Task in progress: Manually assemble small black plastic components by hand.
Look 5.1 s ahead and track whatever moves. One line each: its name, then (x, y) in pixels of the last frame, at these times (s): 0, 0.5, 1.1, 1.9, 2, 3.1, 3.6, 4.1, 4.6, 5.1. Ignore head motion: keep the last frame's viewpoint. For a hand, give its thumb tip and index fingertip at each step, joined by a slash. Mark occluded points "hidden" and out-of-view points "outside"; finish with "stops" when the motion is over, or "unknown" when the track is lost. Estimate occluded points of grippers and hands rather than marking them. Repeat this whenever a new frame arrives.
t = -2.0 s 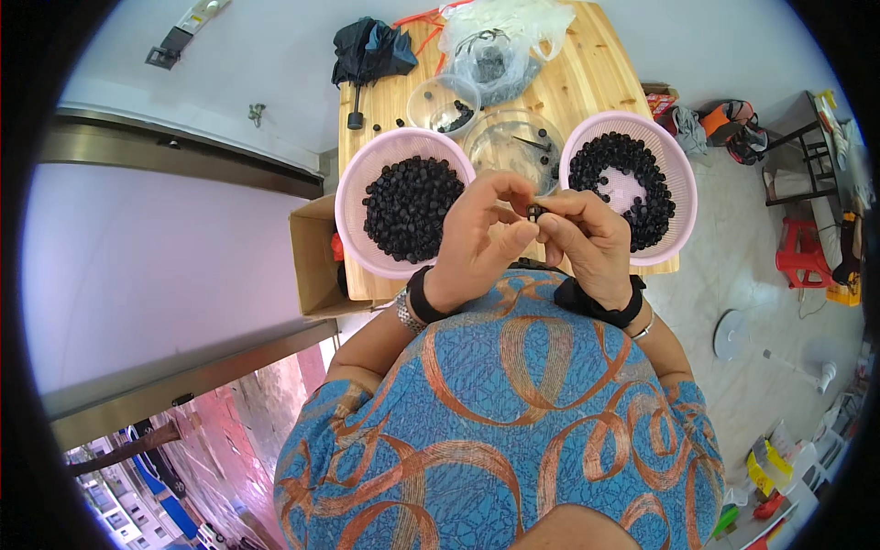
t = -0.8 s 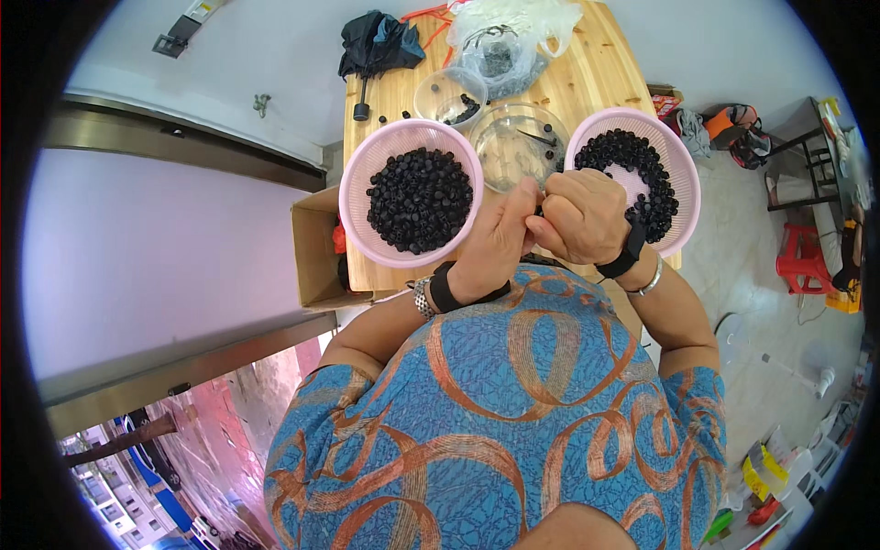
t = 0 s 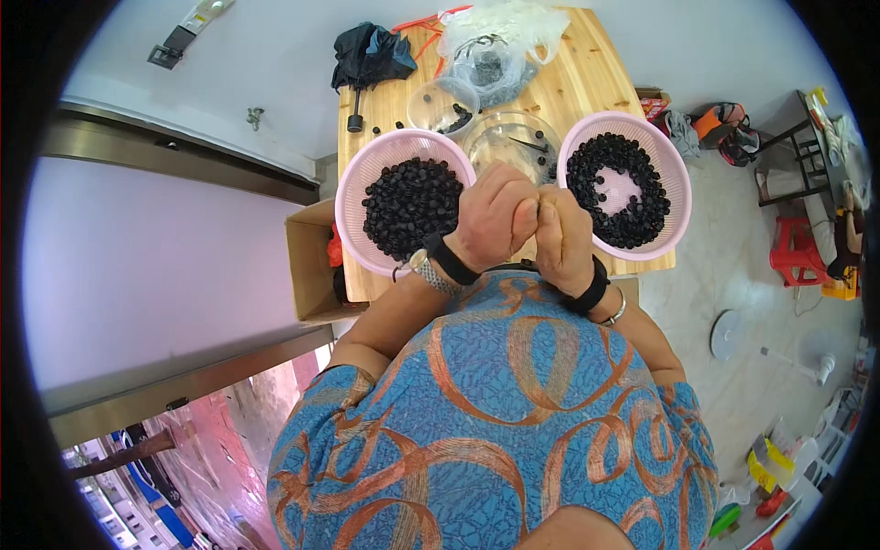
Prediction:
black plastic ring housing: hidden hidden (515, 188) (498, 199) (496, 198) hidden hidden hidden hidden hidden
small black plastic button insert: hidden hidden (578, 192) (607, 175) (604, 177) (551, 203) (558, 198) (598, 211) (604, 205) (595, 203)
left hand: (534, 203)/(530, 200) (539, 198)/(541, 225) (498, 161)/(529, 181) (530, 203)/(530, 197) (529, 201)/(528, 195) (324, 282)/(329, 283) (398, 180)/(403, 177) (515, 173)/(513, 173) (510, 180)/(513, 176) (509, 179)/(507, 178)
right hand: (543, 205)/(539, 209) (536, 220)/(551, 217) (599, 182)/(567, 194) (609, 183)/(599, 166) (608, 184)/(596, 168) (557, 200)/(548, 201) (566, 200)/(558, 192) (605, 213)/(598, 204) (612, 207)/(603, 200) (603, 208)/(596, 196)

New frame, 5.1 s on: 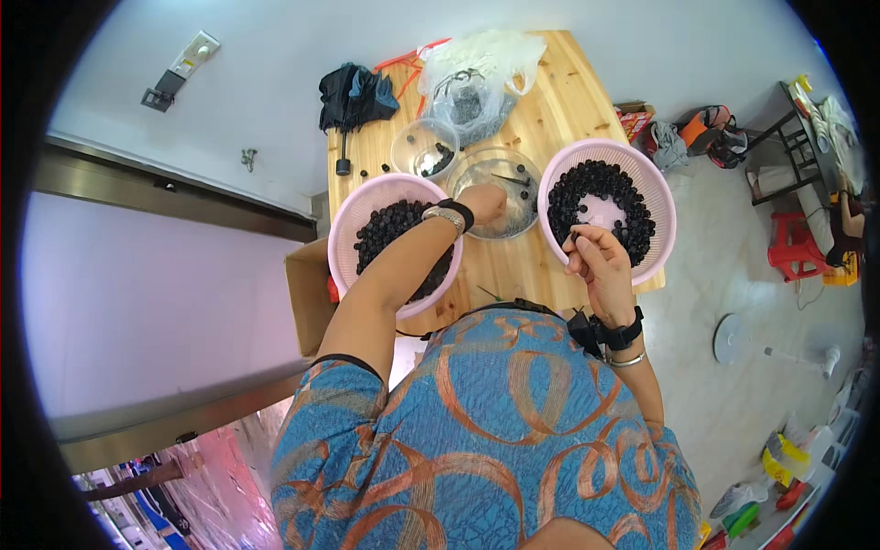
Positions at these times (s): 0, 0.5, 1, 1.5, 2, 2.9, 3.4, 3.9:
small black plastic button insert: (575, 236) (566, 202) (560, 208) (561, 216) (565, 224) (609, 214) (613, 214) (601, 220)
left hand: (496, 213)/(494, 211) (519, 203)/(525, 198) (534, 224)/(534, 213) (541, 224)/(540, 208) (548, 232)/(545, 223) (489, 229)/(504, 204) (501, 227)/(512, 204) (513, 231)/(520, 201)
right hand: (583, 241)/(575, 229) (579, 207)/(566, 191) (573, 215)/(560, 197) (569, 228)/(563, 205) (570, 239)/(570, 216) (621, 222)/(611, 201) (623, 228)/(611, 198) (612, 230)/(597, 204)

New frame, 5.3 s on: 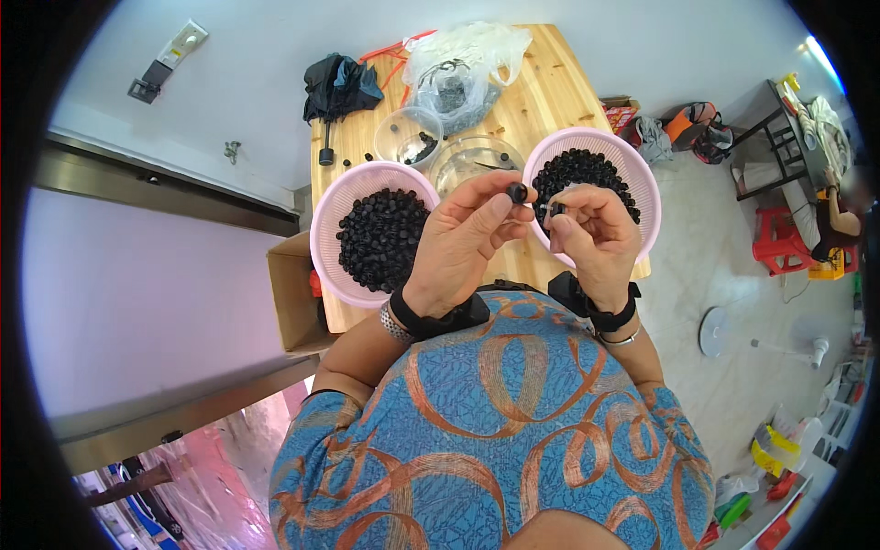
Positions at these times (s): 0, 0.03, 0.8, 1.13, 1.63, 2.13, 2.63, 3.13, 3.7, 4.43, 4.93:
black plastic ring housing: (517, 192) (515, 193) (517, 203) (513, 203) (521, 207) (520, 205) (522, 205) (529, 214) (534, 239) (528, 244) (514, 225)
small black plastic button insert: (557, 209) (555, 208) (534, 207) (531, 210) (533, 210) (531, 211) hidden hidden hidden hidden hidden
left hand: (498, 202)/(514, 176) (495, 201)/(512, 176) (499, 213)/(512, 184) (496, 213)/(512, 184) (507, 220)/(515, 190) (505, 220)/(513, 187) (507, 218)/(515, 188) (512, 225)/(525, 197) (518, 243)/(537, 226) (514, 249)/(533, 232) (500, 227)/(521, 208)
right hand: (554, 221)/(561, 199) (551, 221)/(559, 198) (532, 220)/(543, 201) (529, 223)/(540, 204) (533, 226)/(544, 208) (534, 225)/(544, 208) (534, 227)/(542, 213) (533, 232)/(547, 211) (536, 257)/(552, 228) (529, 261)/(552, 246) (513, 244)/(532, 224)

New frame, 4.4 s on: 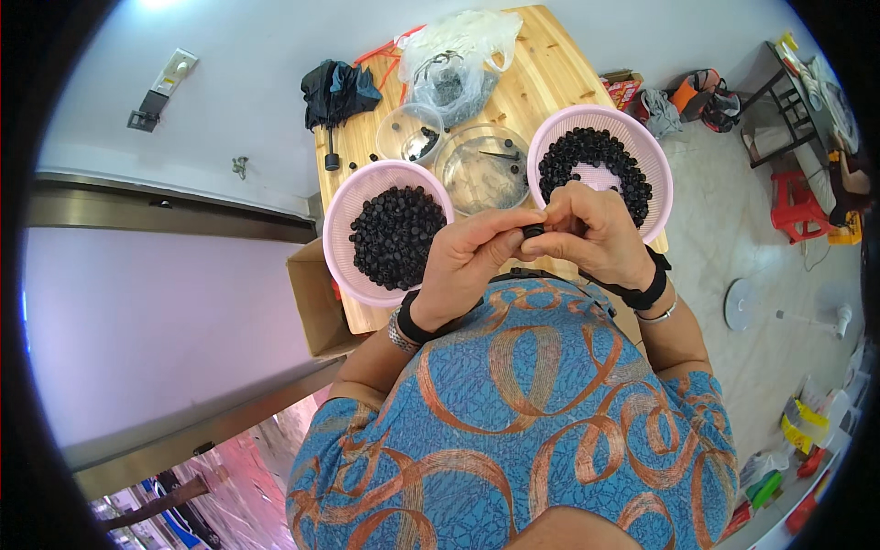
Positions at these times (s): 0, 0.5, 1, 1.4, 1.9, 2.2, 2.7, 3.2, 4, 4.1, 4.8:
black plastic ring housing: (532, 230) (517, 211) hidden hidden hidden hidden hidden hidden hidden hidden hidden
small black plastic button insert: hidden hidden hidden hidden hidden hidden (421, 186) (405, 211) (443, 199) (445, 199) (463, 202)
left hand: (519, 236)/(536, 217) (501, 215)/(522, 193) (398, 220)/(404, 207) (415, 148)/(418, 146) (436, 141)/(437, 141) (418, 132)/(422, 127) (413, 190)/(418, 177) (395, 220)/(396, 202) (427, 210)/(436, 184) (426, 210)/(437, 187) (447, 211)/(462, 190)
right hand: (535, 247)/(557, 230) (518, 231)/(535, 209) (530, 235)/(538, 232) (538, 228)/(546, 229) (563, 231)/(567, 232) (546, 202)/(552, 203) (474, 174)/(475, 174) (473, 184)/(472, 180) (476, 183)/(469, 176) (479, 191)/(475, 179) (481, 209)/(483, 196)

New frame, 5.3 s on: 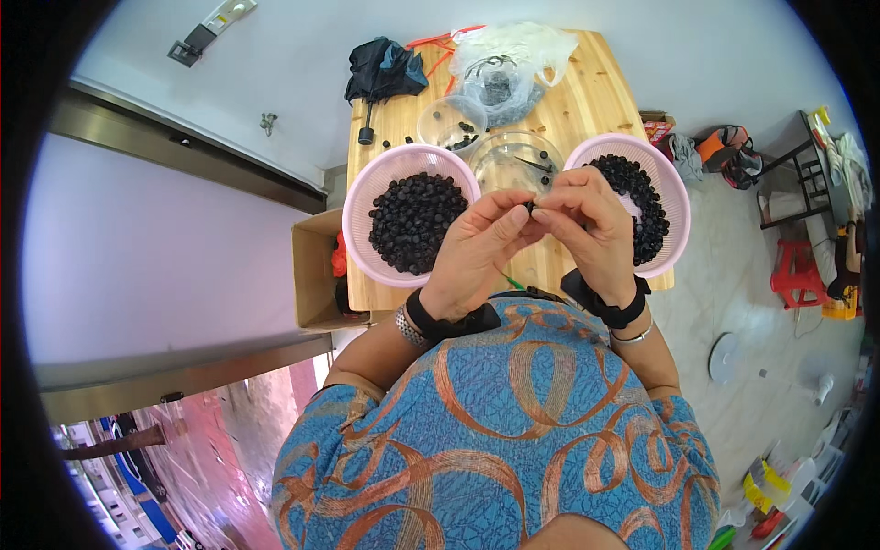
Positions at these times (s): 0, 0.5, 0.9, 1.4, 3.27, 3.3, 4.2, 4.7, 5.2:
small black plastic button insert: (531, 208) (592, 224) (705, 263) (710, 269) (658, 194) (657, 193) (596, 195) (590, 194) (571, 187)
black plastic ring housing: hidden hidden hidden hidden (563, 197) (565, 193) (576, 189) (559, 183) (554, 181)
left hand: (515, 209)/(530, 195) (576, 218)/(590, 216) (613, 203)/(614, 196) (606, 196)/(613, 191) (552, 196)/(561, 185) (553, 195)/(562, 183) (570, 208)/(577, 174) (544, 188)/(555, 167) (532, 179)/(551, 164)
right hand: (545, 219)/(547, 200) (595, 236)/(602, 216) (701, 274)/(710, 254) (711, 277)/(714, 266) (671, 199)/(650, 180) (671, 199)/(650, 181) (597, 204)/(592, 189) (586, 205)/(592, 185) (567, 202)/(583, 178)

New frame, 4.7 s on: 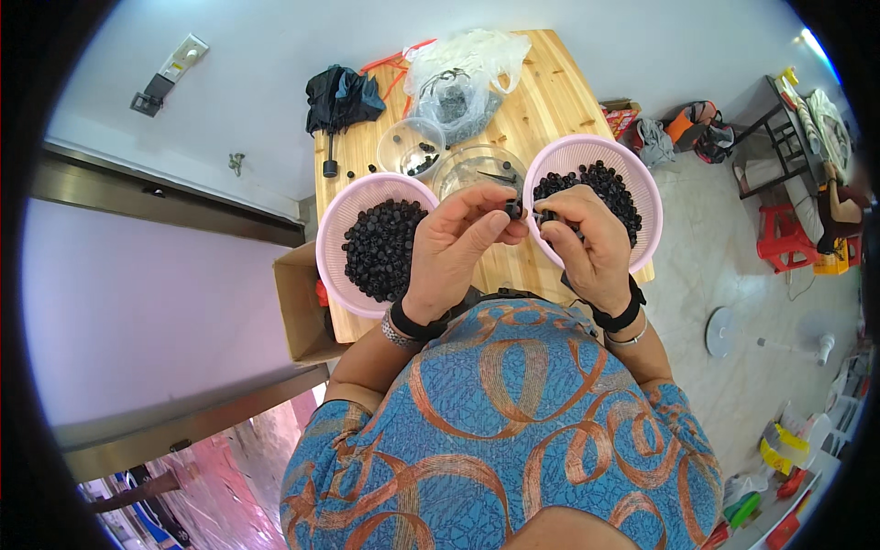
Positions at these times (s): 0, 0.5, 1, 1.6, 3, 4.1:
small black plastic button insert: (546, 216) (524, 213) (524, 216) hidden hidden hidden
black plastic ring housing: (513, 209) (508, 207) (511, 209) (511, 209) (526, 240) (525, 215)
left hand: (497, 217)/(507, 192) (484, 210)/(504, 189) (492, 215)/(506, 191) (489, 213)/(504, 194) (508, 244)/(525, 228) (522, 233)/(524, 203)
right hand: (543, 228)/(547, 207) (523, 227)/(535, 203) (524, 230)/(540, 205) (523, 231)/(536, 212) (519, 255)/(547, 245) (535, 222)/(547, 214)

